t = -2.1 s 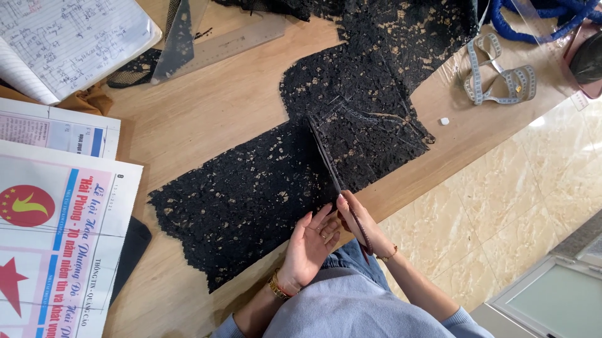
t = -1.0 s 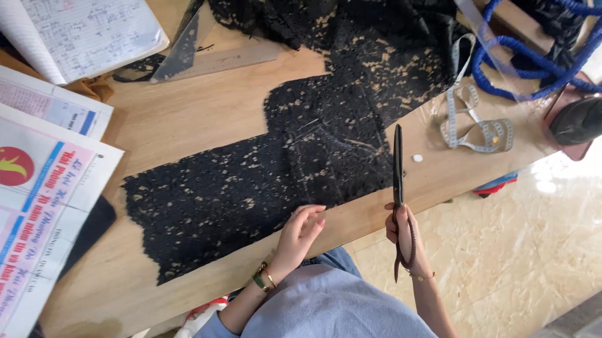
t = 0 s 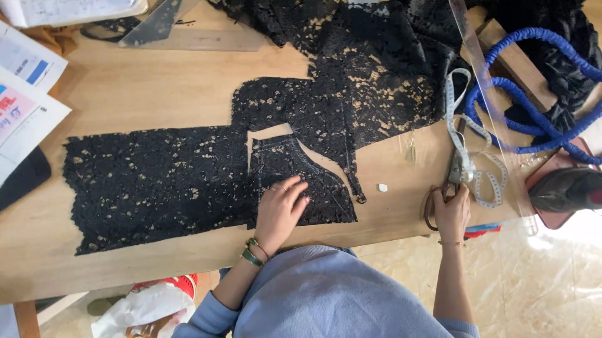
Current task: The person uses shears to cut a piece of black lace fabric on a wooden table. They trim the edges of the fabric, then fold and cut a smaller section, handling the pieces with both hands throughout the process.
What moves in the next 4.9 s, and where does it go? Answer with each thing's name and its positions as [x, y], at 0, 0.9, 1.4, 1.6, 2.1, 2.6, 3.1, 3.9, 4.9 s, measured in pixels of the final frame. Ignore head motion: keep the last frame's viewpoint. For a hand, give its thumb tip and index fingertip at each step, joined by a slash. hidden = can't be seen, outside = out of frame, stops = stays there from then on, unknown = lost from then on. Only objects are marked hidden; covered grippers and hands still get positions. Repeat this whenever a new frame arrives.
small black lace cutout: [296, 183] [291, 178] [228, 172] [156, 233] [223, 188] [194, 162] [174, 203] [161, 191] [162, 193]
large black lace fabric: [325, 94] [325, 94] [325, 94] [310, 100] [337, 52] [321, 57] stops
left hand: [307, 198]/[308, 186] [249, 155]/[240, 156] [209, 192]/[198, 187] [135, 253]/[118, 254] [196, 174]/[187, 163] [226, 177]/[228, 181] [26, 212]/[30, 200] [170, 220]/[145, 192] [161, 234]/[120, 211]
right hand: [437, 188]/[461, 184] [425, 192]/[458, 182] [323, 185]/[328, 173] [234, 237]/[213, 219] [307, 73]/[307, 38] [281, 194]/[296, 143] [196, 167]/[188, 129] [427, 187]/[439, 175] [316, 159]/[318, 146]

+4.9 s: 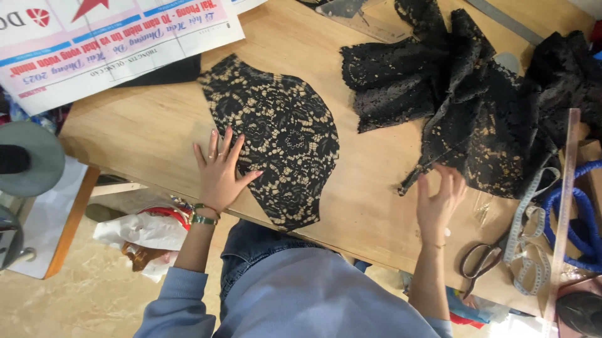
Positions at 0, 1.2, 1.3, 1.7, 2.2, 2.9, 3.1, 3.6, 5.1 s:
small black lace cutout: [277, 139] [265, 139] [265, 139] [267, 138] [268, 115] [280, 151] stops
left hand: [262, 172]/[244, 135] [237, 161]/[228, 144] [235, 159]/[229, 147] [231, 147]/[228, 147] [238, 166]/[236, 165] [244, 131]/[229, 116] [242, 131]/[229, 119] [237, 126]/[228, 124] [223, 125]/[213, 116]
right hand: [425, 174]/[434, 165] [320, 127]/[315, 115] [317, 130]/[316, 117] [323, 124]/[323, 120] [346, 137]/[342, 132] [339, 159]/[345, 150] [337, 162]/[344, 152] [338, 160]/[343, 150] [278, 186]/[278, 184]

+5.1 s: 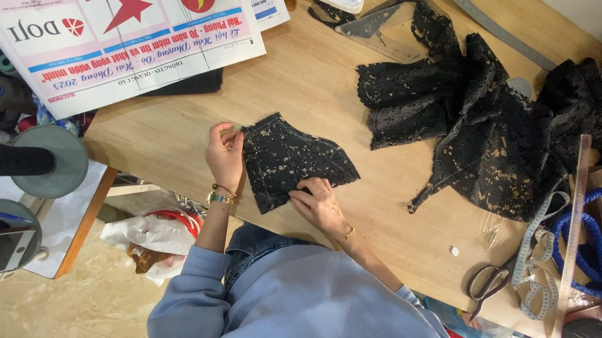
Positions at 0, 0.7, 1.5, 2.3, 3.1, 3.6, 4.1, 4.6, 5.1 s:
large metal shears: [503, 269] [503, 269] [503, 273] [468, 267] [445, 296] [372, 212] [368, 208] [374, 207] [377, 198]
small black lace cutout: [290, 161] [297, 162] [287, 149] stops
white measuring tape: [536, 261] [536, 261] [536, 261] [525, 248] [486, 246] stops
left hand: [240, 135]/[231, 126] [275, 151]/[268, 136] [326, 190]/[333, 187] [331, 187]/[336, 183] [332, 187]/[336, 183] [331, 189]/[334, 187] stops
right hand: [291, 198]/[291, 196] [311, 201]/[310, 191] [490, 275]/[511, 280] [443, 284]/[449, 272] [463, 337]/[447, 308] [387, 219]/[368, 242] [377, 214]/[361, 226] [379, 212]/[365, 212] [378, 211]/[376, 199]

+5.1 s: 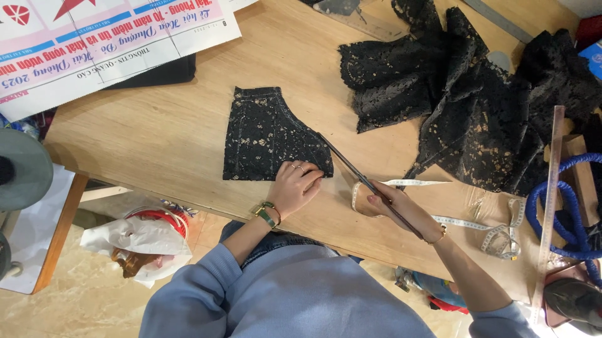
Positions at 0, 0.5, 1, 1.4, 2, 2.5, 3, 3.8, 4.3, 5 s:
large metal shears: [367, 183] [367, 185] [363, 223] [457, 265] [388, 236] [377, 230] [373, 222] [357, 198] [359, 197] [363, 185]
small black lace cutout: [268, 137] [268, 137] [268, 137] [286, 157] [298, 163] [272, 138] stops
white measuring tape: [475, 224] [475, 224] [475, 224] [490, 224] stops
left hand: [320, 179]/[322, 176] [320, 179]/[321, 176] [321, 177]/[322, 174] [344, 176]/[345, 168] [296, 150]/[282, 126] [307, 168]/[310, 146] [315, 172]/[330, 158] [321, 174]/[333, 160] [325, 172]/[334, 161] [320, 177]/[332, 162]
right hand: [368, 196]/[365, 183] [370, 190]/[359, 192] [377, 233]/[349, 226] [464, 267]/[445, 256] [390, 247]/[378, 227] [388, 241]/[364, 223] [391, 238]/[364, 251] [364, 205]/[347, 214] [366, 204]/[350, 199] [373, 188]/[352, 190]

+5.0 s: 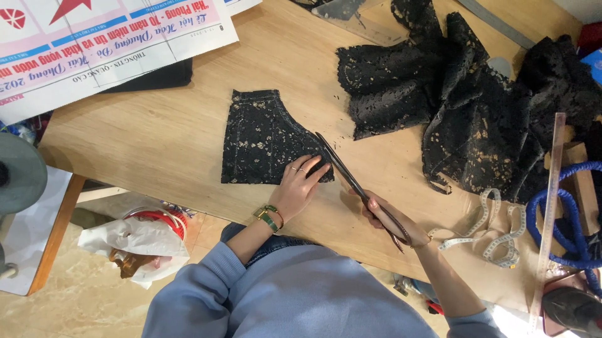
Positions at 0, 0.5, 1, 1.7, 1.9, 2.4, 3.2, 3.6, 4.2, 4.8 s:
large metal shears: [360, 192] [359, 188] [363, 183] [361, 177] [363, 177] [383, 181] [391, 209] stops
small black lace cutout: [267, 140] [267, 140] [267, 140] [267, 140] [267, 140] [267, 140] [274, 148] [276, 142] [267, 129] [252, 129]
left hand: [317, 181]/[330, 167] [317, 182]/[329, 168] [318, 182]/[330, 169] [317, 182]/[330, 169] [317, 182]/[330, 169] [328, 187]/[330, 167] [266, 104]/[258, 102] [295, 161]/[291, 158] [226, 106]/[211, 93] [282, 133]/[278, 146]
right hand: [370, 195]/[349, 196] [367, 191]/[348, 195] [366, 188]/[359, 198] [364, 182]/[367, 196] [364, 184]/[372, 196] [383, 189]/[375, 198] [382, 223]/[387, 228] stops

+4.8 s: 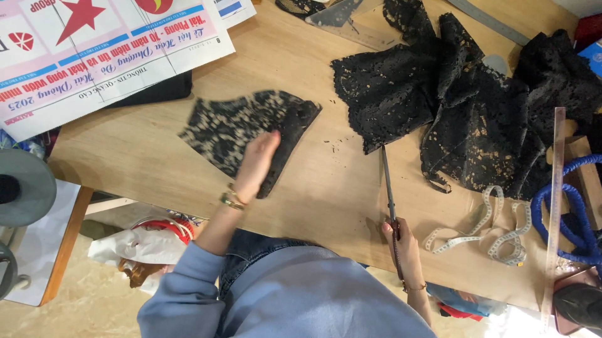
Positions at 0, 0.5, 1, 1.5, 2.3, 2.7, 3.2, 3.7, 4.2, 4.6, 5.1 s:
large metal shears: [391, 207] [392, 210] [393, 208] [368, 208] [353, 169] [353, 170] [386, 188] [383, 206] [379, 205] [376, 206] [385, 193]
small black lace cutout: [252, 136] [272, 150] [247, 140] [264, 146] stops
left hand: [281, 138]/[277, 152] [307, 175]/[304, 160] [297, 173]/[294, 143] [328, 176]/[323, 157] [320, 162]/[321, 159] [322, 163]/[322, 159] [297, 155]/[289, 138] [286, 162]/[261, 130] [287, 161]/[257, 129] [281, 157]/[261, 132] [267, 181]/[233, 152]
right hand: [385, 224]/[390, 228] [384, 222]/[388, 225] [387, 223]/[387, 223] [384, 222]/[358, 219] [360, 168]/[348, 185] [359, 172]/[345, 179] [376, 208]/[388, 190] [370, 226]/[386, 207] [364, 227]/[382, 208] [361, 229]/[381, 209] [378, 213]/[396, 189]

